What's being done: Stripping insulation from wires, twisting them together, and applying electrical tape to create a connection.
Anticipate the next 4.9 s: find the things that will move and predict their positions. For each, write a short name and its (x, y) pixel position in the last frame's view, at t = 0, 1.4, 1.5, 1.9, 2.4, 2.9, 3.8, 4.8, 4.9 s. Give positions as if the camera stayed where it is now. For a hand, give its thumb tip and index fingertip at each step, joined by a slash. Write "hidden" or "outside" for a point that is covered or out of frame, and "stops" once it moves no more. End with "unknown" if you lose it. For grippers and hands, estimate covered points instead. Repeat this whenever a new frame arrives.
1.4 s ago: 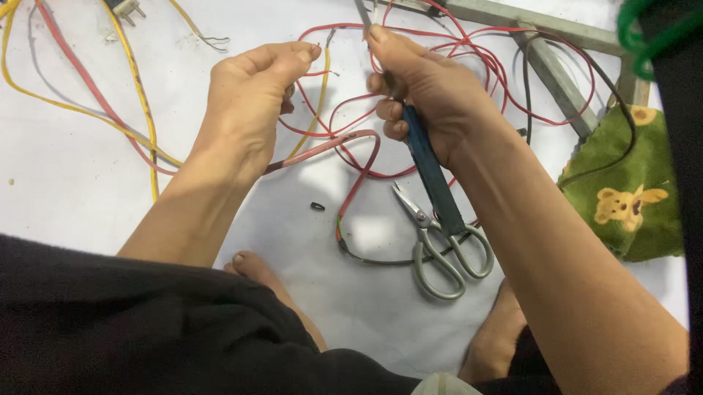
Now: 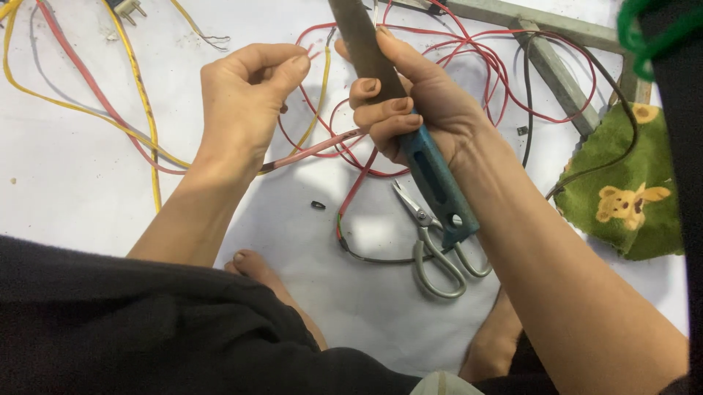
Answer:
knife with blue handle: (404, 123) (360, 212) (364, 223) (382, 234) stops
thin red wire: (456, 53) (415, 81) (416, 82) (467, 57) (453, 69) (444, 72) (434, 77) (439, 81) (440, 80)
left hand: (302, 66)/(305, 59) (257, 40)/(262, 37) (267, 35)/(274, 29) (325, 41)/(327, 33) (323, 56)/(330, 60) (330, 62)/(338, 86) (351, 90)/(339, 105) (347, 97)/(341, 100) (343, 95)/(335, 98)
right hand: (386, 31)/(343, 44) (355, 229)/(356, 208) (356, 240)/(355, 200) (346, 47)/(334, 44) (345, 78)/(341, 76) (343, 89)/(341, 98) (347, 107)/(349, 111) (357, 90)/(363, 102) (357, 90)/(365, 102)

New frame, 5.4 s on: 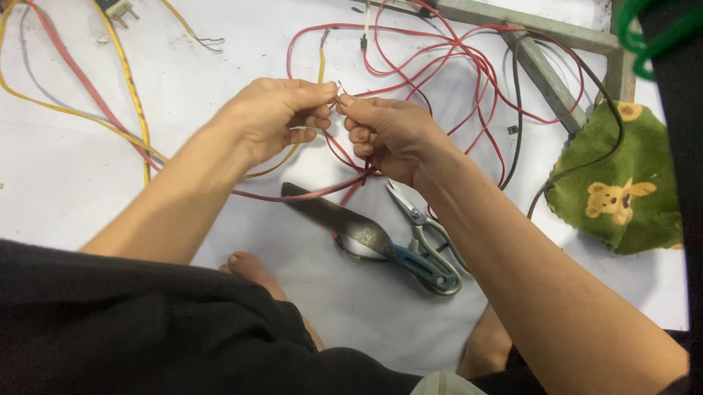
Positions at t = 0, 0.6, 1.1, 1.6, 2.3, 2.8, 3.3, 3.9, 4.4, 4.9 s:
thin red wire: (424, 75) (425, 59) (416, 77) stops
thin yellow wire: (283, 161) (274, 150) (292, 183) (293, 171) (291, 171) (302, 179) stops
left hand: (335, 89)/(327, 100) (311, 82)/(309, 79) (316, 117)/(317, 114) (309, 89)/(320, 67) (310, 91)/(311, 74) (313, 78)/(322, 82) (307, 76)/(312, 76) (306, 80)/(315, 82) (305, 79)/(313, 81) (307, 77)/(316, 76)
right hand: (342, 96)/(350, 110) (369, 68)/(363, 81) (327, 66)/(318, 71) (333, 72)/(322, 76) (324, 81)/(324, 87) (328, 77)/(319, 86) (329, 81)/(320, 83) (326, 86)/(323, 89) stops

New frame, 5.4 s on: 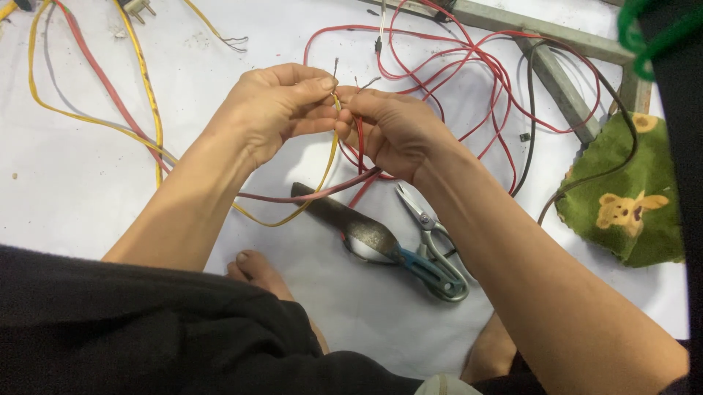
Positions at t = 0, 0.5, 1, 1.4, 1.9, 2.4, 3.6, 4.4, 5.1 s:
thin red wire: (434, 81) (435, 84) (435, 84) (435, 86) (467, 62) (445, 74) (439, 76) (433, 83) (434, 82)
thin yellow wire: (322, 182) (322, 183) (323, 182) (322, 183) (282, 195) (270, 200) (271, 197) (202, 203) (291, 184)
left hand: (328, 84)/(331, 82) (326, 82)/(326, 83) (331, 81)/(325, 98) (346, 99)/(335, 97) (326, 99)/(328, 100) (334, 113)/(338, 119) (340, 101)/(337, 115) (334, 111)/(337, 107) (344, 95)/(334, 117)
right hand: (349, 98)/(337, 94) (340, 102)/(337, 100) (342, 102)/(344, 99) (348, 97)/(351, 99) (375, 58)/(368, 60) (344, 94)/(347, 99) (349, 103)/(351, 103) (350, 103)/(352, 102) (342, 109)/(350, 112)

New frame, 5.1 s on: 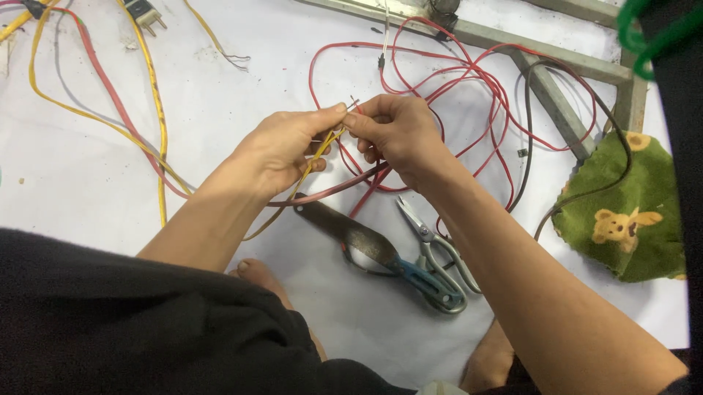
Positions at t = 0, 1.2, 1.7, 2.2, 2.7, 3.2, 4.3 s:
thin red wire: (436, 94) (447, 97) (445, 96) (449, 95) (451, 95) (452, 96) (469, 89)
thin yellow wire: (294, 191) (296, 189) (299, 189) (302, 188) (293, 186) (294, 186) (292, 174)
left hand: (348, 105)/(338, 126) (331, 103)/(340, 120) (335, 101)/(338, 119) (337, 102)/(345, 120) (349, 104)/(340, 115) (339, 103)/(344, 113) (340, 68)/(345, 86)
right hand: (346, 118)/(353, 122) (348, 113)/(344, 98) (343, 99)/(350, 105) (353, 92)/(358, 104) (357, 89)/(363, 100) (353, 105)/(354, 101) (353, 90)/(352, 77)

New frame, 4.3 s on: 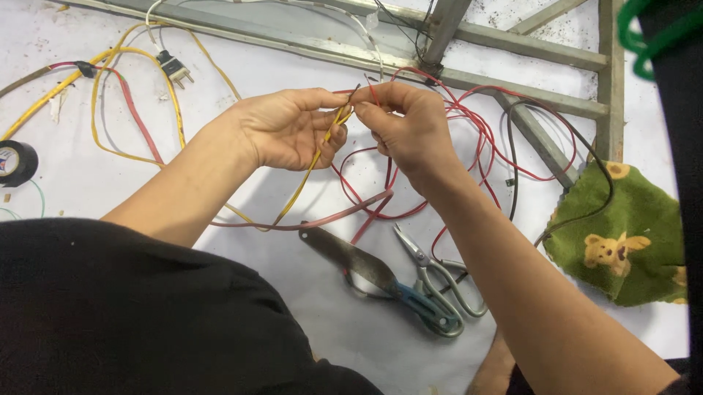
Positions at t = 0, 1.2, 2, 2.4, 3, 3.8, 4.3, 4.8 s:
thin red wire: (456, 104) (455, 109) (449, 103) (444, 97) (443, 100) (441, 107) (433, 108) (431, 109)
thin yellow wire: (302, 184) (309, 196) (313, 202) (311, 197) (319, 209) (315, 208) (324, 198) (322, 194)
left hand: (343, 91)/(348, 107) (353, 108)/(339, 120) (357, 110)/(345, 129) (359, 108)/(350, 125) (350, 132)/(344, 139) (350, 141)/(345, 170) (345, 139)/(346, 150) (348, 140)/(349, 138)
right hand: (355, 109)/(354, 98) (375, 93)/(369, 128) (362, 125)/(379, 135) (368, 110)/(375, 137) (374, 135)/(380, 150) (361, 137)/(370, 149) (365, 147)/(380, 157) (362, 129)/(373, 155)

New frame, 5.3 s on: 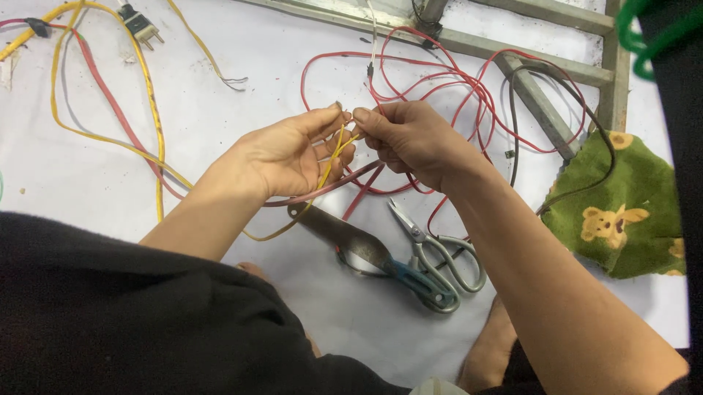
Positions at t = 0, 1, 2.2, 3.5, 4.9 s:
thin yellow wire: (319, 189) (312, 187) (305, 181) (296, 185) (299, 186)
left hand: (333, 106)/(347, 117) (340, 118)/(347, 126) (337, 106)/(341, 115) (346, 120)/(342, 127) (333, 115)/(330, 118)

